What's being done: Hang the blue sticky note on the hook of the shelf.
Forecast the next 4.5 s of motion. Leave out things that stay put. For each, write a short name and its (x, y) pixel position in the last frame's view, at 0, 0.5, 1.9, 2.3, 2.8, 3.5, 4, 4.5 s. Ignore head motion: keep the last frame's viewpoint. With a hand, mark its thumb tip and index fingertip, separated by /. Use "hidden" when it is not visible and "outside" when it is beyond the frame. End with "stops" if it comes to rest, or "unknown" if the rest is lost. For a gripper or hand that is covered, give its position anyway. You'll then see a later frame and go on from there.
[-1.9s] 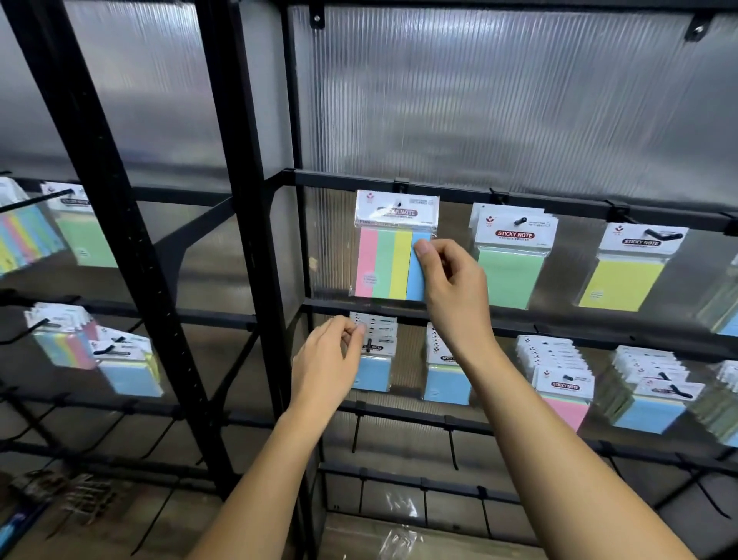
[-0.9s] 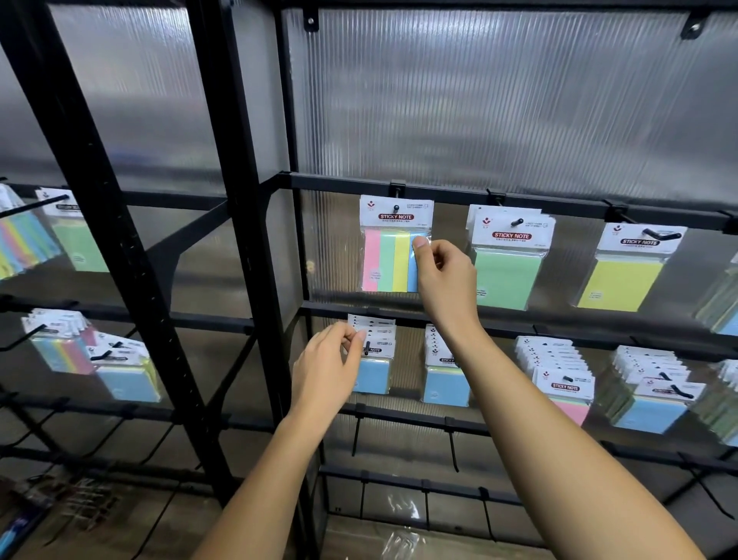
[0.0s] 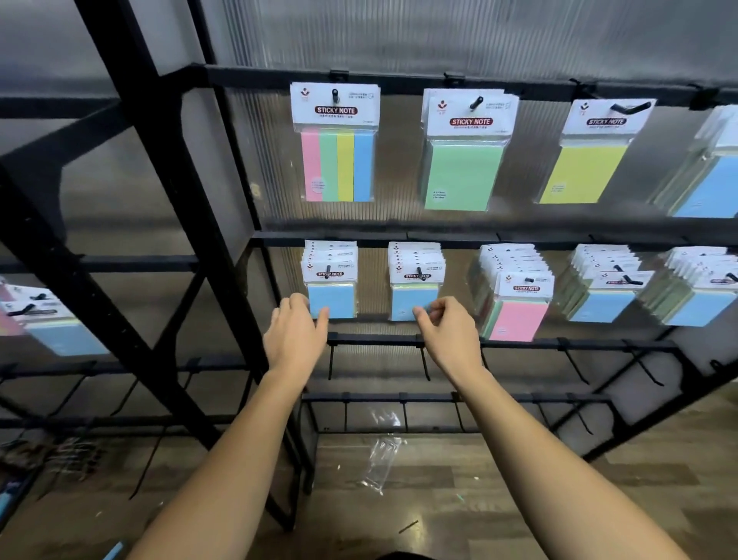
blue sticky note pack: (331, 291) (333, 289) (482, 295) (647, 247) (734, 223) (714, 238) outside outside
blue sticky note pack: (415, 292) (413, 287) (598, 285) outside outside outside outside hidden
left hand: (322, 306)/(305, 304) (330, 293)/(305, 295) (456, 297)/(435, 320) (592, 250)/(577, 277) (671, 228)/(665, 258) (668, 241)/(664, 268) outside/(717, 263) (699, 241)/(673, 239)
right hand: (417, 306)/(430, 311) (423, 295)/(439, 303) (578, 283)/(572, 297) outside/(737, 247) outside outside outside outside

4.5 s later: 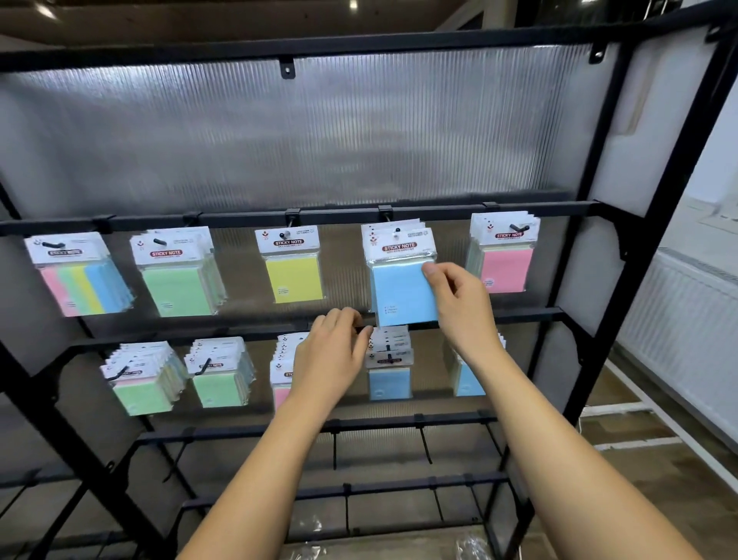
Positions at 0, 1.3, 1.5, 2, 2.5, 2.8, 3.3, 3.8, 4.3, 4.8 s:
blue sticky note pack: (390, 375) (390, 375) (390, 375) (389, 373) (394, 379) (391, 391) (392, 393) (369, 362) stops
blue sticky note pack: (468, 380) (468, 380) (468, 380) (477, 369) (482, 373) (490, 379) (466, 378) (411, 272) (402, 271) (399, 266)
left hand: (367, 327)/(359, 327) (364, 376)/(359, 375) (372, 382)/(361, 376) (395, 381)/(365, 383) (389, 384)/(370, 398) (386, 391)/(375, 406) (379, 394)/(373, 408) (353, 364)/(349, 381) stops
right hand: (428, 265)/(420, 285) (439, 357)/(441, 377) (462, 383)/(469, 404) (478, 374)/(501, 382) (492, 378)/(506, 392) (504, 384)/(509, 392) (487, 380)/(494, 404) (440, 276)/(432, 287) (428, 272)/(425, 296) (426, 266)/(440, 297)

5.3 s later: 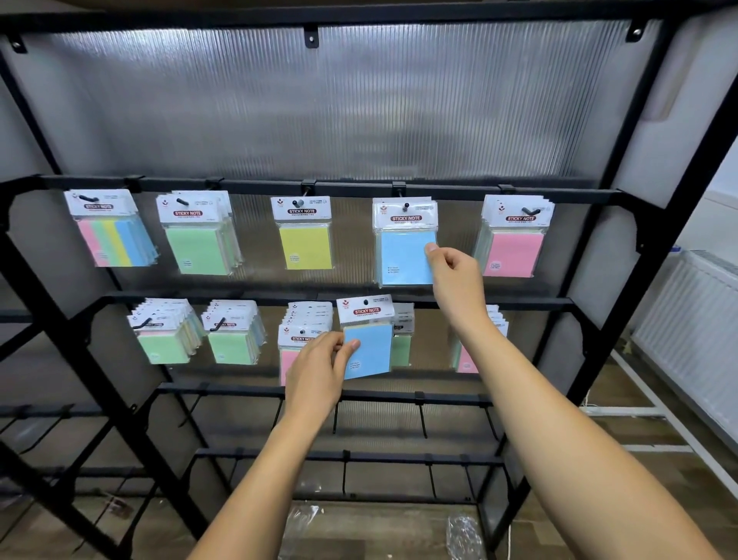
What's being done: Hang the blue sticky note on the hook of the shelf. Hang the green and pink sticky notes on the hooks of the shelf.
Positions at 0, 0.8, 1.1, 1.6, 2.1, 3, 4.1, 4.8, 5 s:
blue sticky note pack: (367, 337) (396, 313) (410, 259) (405, 245) (405, 238) (399, 229) stops
green sticky note pack: (402, 344) (402, 344) (402, 344) (402, 344) (402, 344) (402, 344) (391, 339) (398, 362) (405, 368)
pink sticky note pack: (466, 360) (466, 360) (466, 360) (466, 360) (466, 360) (466, 360) (480, 346) (487, 365) (489, 369)
left hand: (351, 337)/(345, 349) (380, 318)/(375, 323) (374, 311)/(371, 320) (371, 306)/(368, 315) (365, 250)/(359, 266) (379, 218)/(368, 233) (396, 346)/(367, 350) (393, 366)/(383, 387) (398, 372)/(388, 393)
right hand: (430, 245)/(443, 277) (420, 318)/(416, 326) (438, 266)/(431, 275) (431, 251)/(425, 269) (439, 236)/(446, 243) (416, 215)/(428, 231) (475, 356)/(499, 357) (504, 371)/(506, 393) (508, 373)/(511, 398)

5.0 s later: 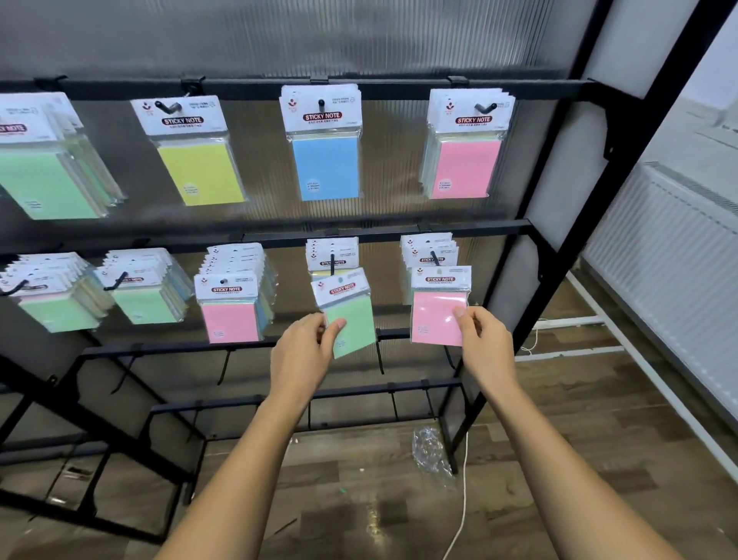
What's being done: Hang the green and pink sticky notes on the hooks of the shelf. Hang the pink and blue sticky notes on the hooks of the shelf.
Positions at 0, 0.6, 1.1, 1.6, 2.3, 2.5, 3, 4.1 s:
green sticky note pack: (346, 313) (388, 211) (395, 209) (395, 217) (254, 255) (167, 259) (7, 219) (10, 171)
pink sticky note pack: (438, 306) (483, 169) (490, 161) (486, 160) (474, 156) stops
left hand: (338, 318)/(328, 342) (371, 221)/(357, 250) (378, 218)/(367, 245) (379, 224)/(369, 245) (234, 263)/(223, 297) (142, 270)/(130, 304) outside (17, 246)/(27, 262)
right hand: (459, 308)/(463, 333) (518, 171)/(495, 189) (525, 162)/(502, 189) (524, 156)/(508, 194) (316, 258)/(309, 276) (223, 240)/(214, 259) (26, 209)/(41, 234) (17, 155)/(60, 202)

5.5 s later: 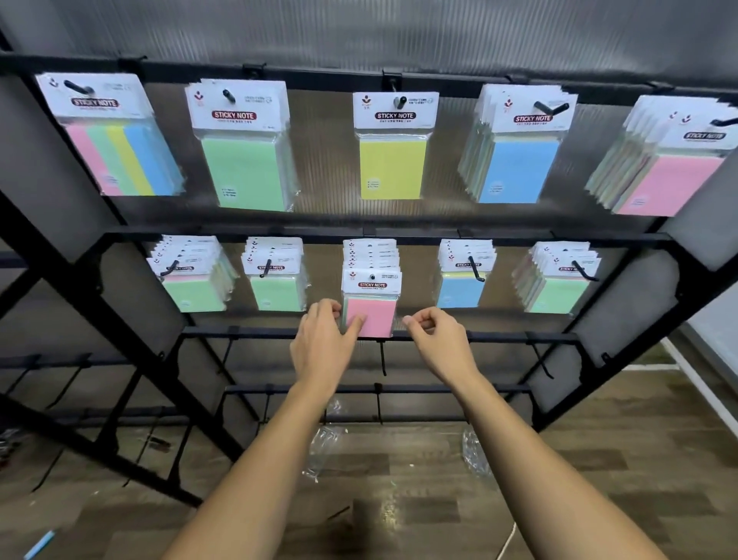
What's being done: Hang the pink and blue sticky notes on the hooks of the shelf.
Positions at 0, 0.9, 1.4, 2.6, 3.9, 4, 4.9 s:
pink sticky note pack: (370, 305) (374, 303) (384, 308) (455, 227) (444, 225) (445, 230) (585, 252)
blue sticky note pack: (462, 282) (464, 281) (464, 296) (551, 178) (542, 167) (538, 165) (526, 157)
left hand: (361, 313)/(339, 309) (389, 316)/(349, 318) (382, 315)/(369, 329) (450, 235)/(442, 242) (435, 230)/(432, 241) (433, 235)/(432, 243) (586, 260)/(586, 268)
right hand: (407, 317)/(412, 324) (450, 291)/(481, 288) (479, 296)/(483, 313) (597, 166)/(570, 179) (577, 160)/(592, 203) (572, 160)/(582, 200) (633, 257)/(611, 265)

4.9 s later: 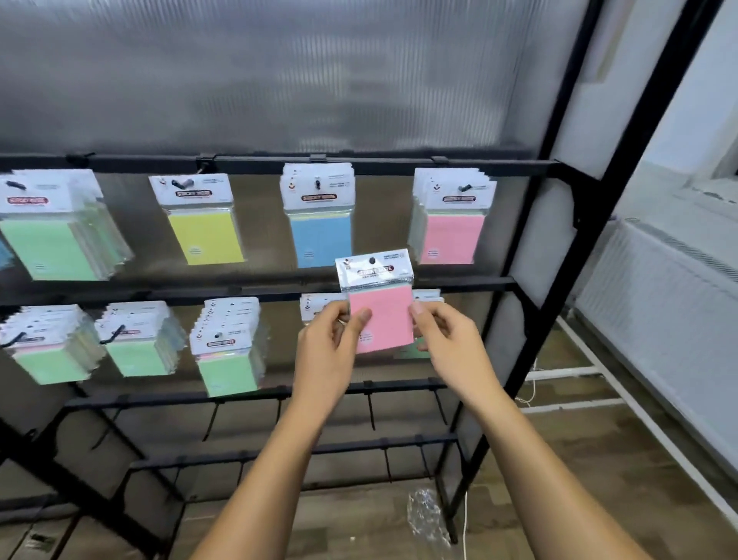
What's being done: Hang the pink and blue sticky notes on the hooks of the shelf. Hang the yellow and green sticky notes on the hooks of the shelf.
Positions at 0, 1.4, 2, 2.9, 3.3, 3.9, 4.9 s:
pink sticky note pack: (378, 301) (459, 233) (453, 224) (453, 224) (453, 224) (453, 224) hidden
yellow sticky note pack: (316, 314) (316, 314) (316, 314) (328, 327) (334, 335) (339, 363) outside
green sticky note pack: (415, 345) (415, 345) (415, 345) (416, 332) (416, 338) (421, 343) (23, 293)
left hand: (365, 310)/(367, 317) (406, 277)/(402, 285) (375, 345)/(372, 355) (334, 334)/(306, 346) (331, 341)/(314, 357) (326, 369)/(324, 391) outside
right hand: (414, 304)/(404, 312) (491, 232)/(476, 256) (446, 319)/(443, 334) (419, 333)/(437, 345) (425, 337)/(438, 355) (437, 350)/(442, 372) (45, 295)/(43, 325)

